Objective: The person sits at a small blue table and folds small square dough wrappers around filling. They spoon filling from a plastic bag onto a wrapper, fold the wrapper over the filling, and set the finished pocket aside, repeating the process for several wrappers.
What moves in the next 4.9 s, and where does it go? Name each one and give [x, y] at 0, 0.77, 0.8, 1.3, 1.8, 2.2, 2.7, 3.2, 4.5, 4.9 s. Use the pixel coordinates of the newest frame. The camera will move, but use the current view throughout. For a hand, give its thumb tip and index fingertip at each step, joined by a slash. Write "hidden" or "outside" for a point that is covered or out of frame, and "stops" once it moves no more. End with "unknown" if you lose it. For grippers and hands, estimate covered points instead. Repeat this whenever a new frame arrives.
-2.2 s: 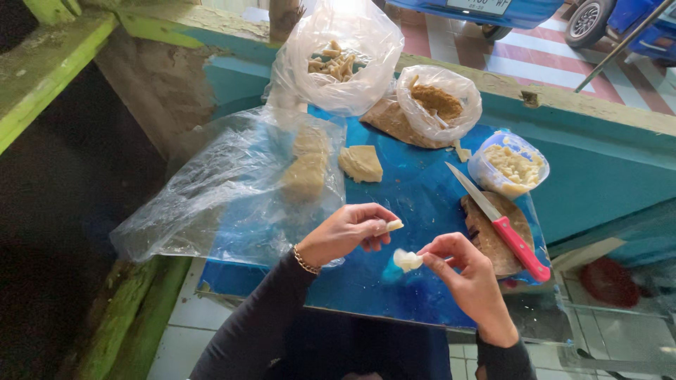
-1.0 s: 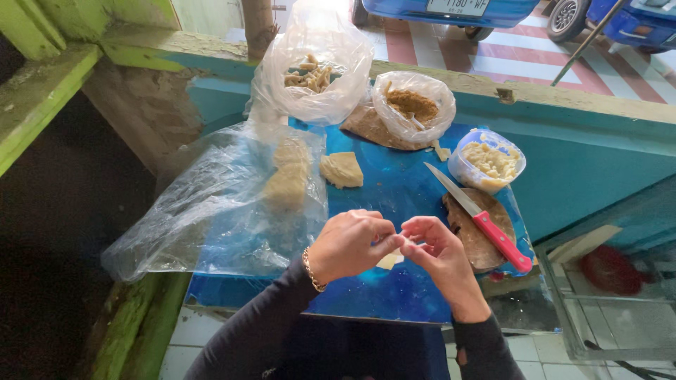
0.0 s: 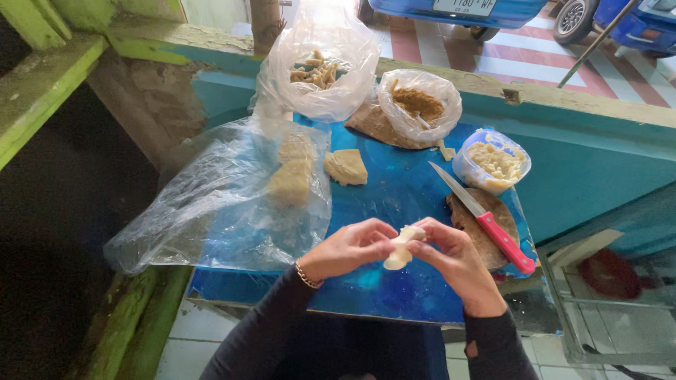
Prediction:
thin pale dough wrapper: [401, 249] [395, 248] [398, 245] [389, 212] [422, 232] [403, 250] [408, 234] [383, 244] stops
left hand: [392, 244]/[396, 239] [388, 292]/[394, 299] [385, 300]/[391, 309] [360, 336]/[360, 327] [366, 197]/[372, 176] [397, 250]/[397, 255] [394, 225]/[397, 232] [372, 241]/[363, 243] [371, 259]/[360, 259] [369, 266]/[361, 264]
right hand: [412, 248]/[409, 243] [408, 249]/[401, 250] [410, 249]/[402, 249] [398, 228]/[389, 213] [434, 261]/[426, 231] [413, 288]/[407, 258] [416, 235]/[419, 229] [405, 263]/[395, 249] [428, 121]/[430, 116] [431, 107]/[432, 109]

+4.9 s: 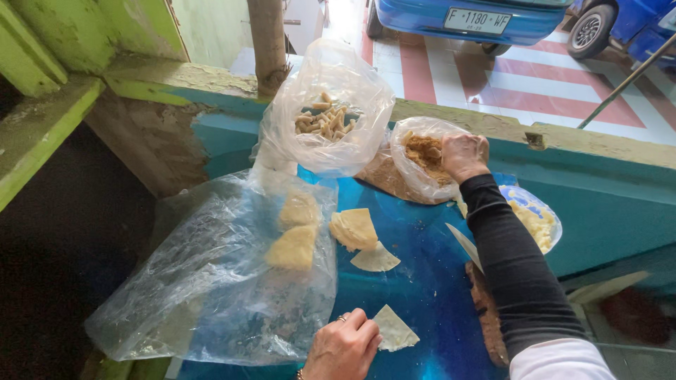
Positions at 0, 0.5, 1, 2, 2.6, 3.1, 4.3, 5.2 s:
small clear plastic spoon: [445, 167] [452, 157] [439, 276] [412, 324] [411, 318] [408, 334] [444, 207] [440, 181]
left hand: [378, 339]/[369, 337] [379, 337]/[369, 336] [376, 318]/[373, 317] [397, 359]/[395, 335] [400, 364]/[390, 330] [384, 360]/[379, 340] [373, 332]/[366, 328] [374, 323]/[367, 320]
right hand: [446, 148]/[447, 149] [462, 153]/[463, 159] [459, 266]/[452, 272] [427, 310]/[425, 311] [429, 309]/[426, 307] [425, 325]/[425, 319] [476, 213]/[465, 212] [410, 331]/[414, 328]

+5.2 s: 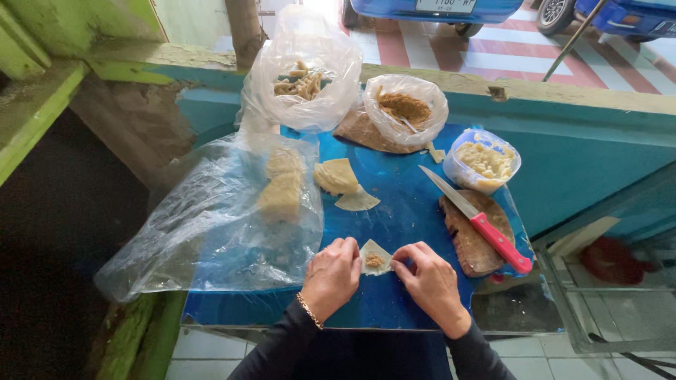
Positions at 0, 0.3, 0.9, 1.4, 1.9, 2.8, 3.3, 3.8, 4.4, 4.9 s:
thin pale dough wrapper: [374, 259] [376, 258] [377, 258] [376, 258] [373, 258] [372, 251] [372, 250] [373, 254] [369, 251] [369, 246]
left hand: [360, 257]/[353, 256] [364, 258]/[357, 255] [366, 268]/[365, 259] [367, 272]/[367, 261] [366, 269]/[367, 263] [370, 260]/[367, 259] [371, 256]/[369, 257] [369, 249]/[368, 248] [370, 243]/[368, 245] [369, 246]/[365, 238]
right hand: [392, 262]/[397, 260] [396, 264]/[402, 259] [393, 268]/[401, 261] [398, 266]/[405, 260] [386, 264]/[391, 259] [377, 260]/[378, 253] [379, 259]/[380, 255] [379, 255]/[381, 253] [376, 255]/[379, 252] [382, 252]/[380, 249]

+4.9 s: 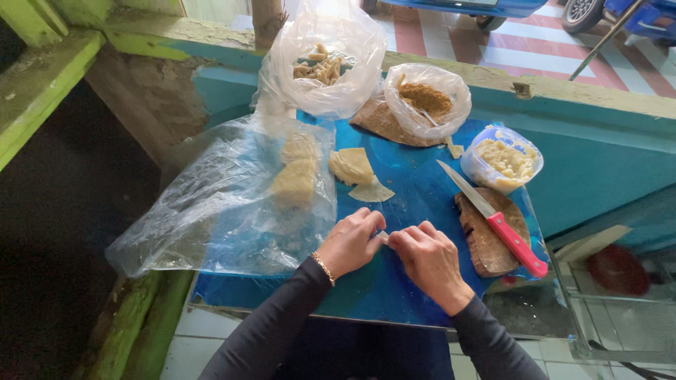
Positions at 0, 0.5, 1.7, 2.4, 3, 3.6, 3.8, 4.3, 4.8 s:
thin pale dough wrapper: [384, 239] [382, 224] hidden hidden hidden hidden hidden hidden hidden
thin pale dough wrapper: [372, 192] [372, 192] [372, 192] [388, 238] stops
small clear plastic spoon: [429, 117] [429, 117] [429, 117] [429, 117] [429, 117] [427, 112] [439, 104] [427, 109] [440, 109]
left hand: [381, 238]/[377, 230] [360, 202]/[366, 199] [356, 190]/[352, 183] [371, 239]/[366, 229] [375, 242]/[368, 242] [375, 246]/[368, 244] [372, 243]/[366, 241] stops
right hand: [394, 245]/[392, 242] [384, 242]/[388, 217] [377, 189]/[384, 184] [437, 158]/[434, 157] [433, 119]/[437, 117] [439, 111]/[435, 110] [459, 105]/[452, 107] [433, 103]/[428, 104] [456, 106]/[451, 108]

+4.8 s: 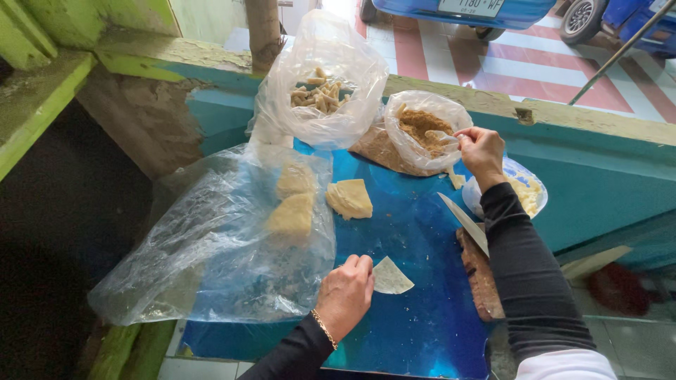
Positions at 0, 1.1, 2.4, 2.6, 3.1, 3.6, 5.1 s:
small clear plastic spoon: [444, 137] [401, 272] [430, 143] stops
left hand: [373, 276]/[366, 274] [367, 269]/[361, 268] [376, 272]/[369, 271] [377, 275]/[371, 266] [376, 283]/[378, 275] [377, 282]/[378, 280] [381, 265]/[378, 263]
right hand: [460, 131]/[454, 132] [426, 268]/[418, 265] [415, 234]/[418, 235] [405, 284]/[412, 278] [403, 282]/[410, 280] [401, 280]/[411, 280] [390, 278]/[392, 274]

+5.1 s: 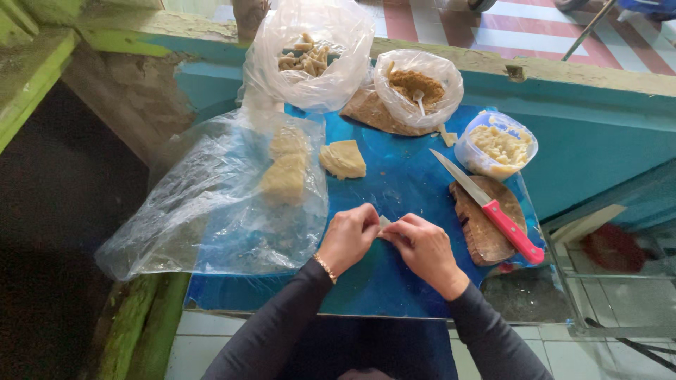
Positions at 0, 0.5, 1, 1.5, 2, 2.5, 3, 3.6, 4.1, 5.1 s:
right hand: [387, 235]/[388, 231] [388, 237]/[390, 231] [384, 233]/[386, 225] [483, 162]/[492, 150] [434, 206]/[418, 199] [422, 218]/[393, 205] [413, 216]/[387, 210] [423, 228]/[399, 215] [394, 229]/[396, 221] [341, 119]/[347, 116]

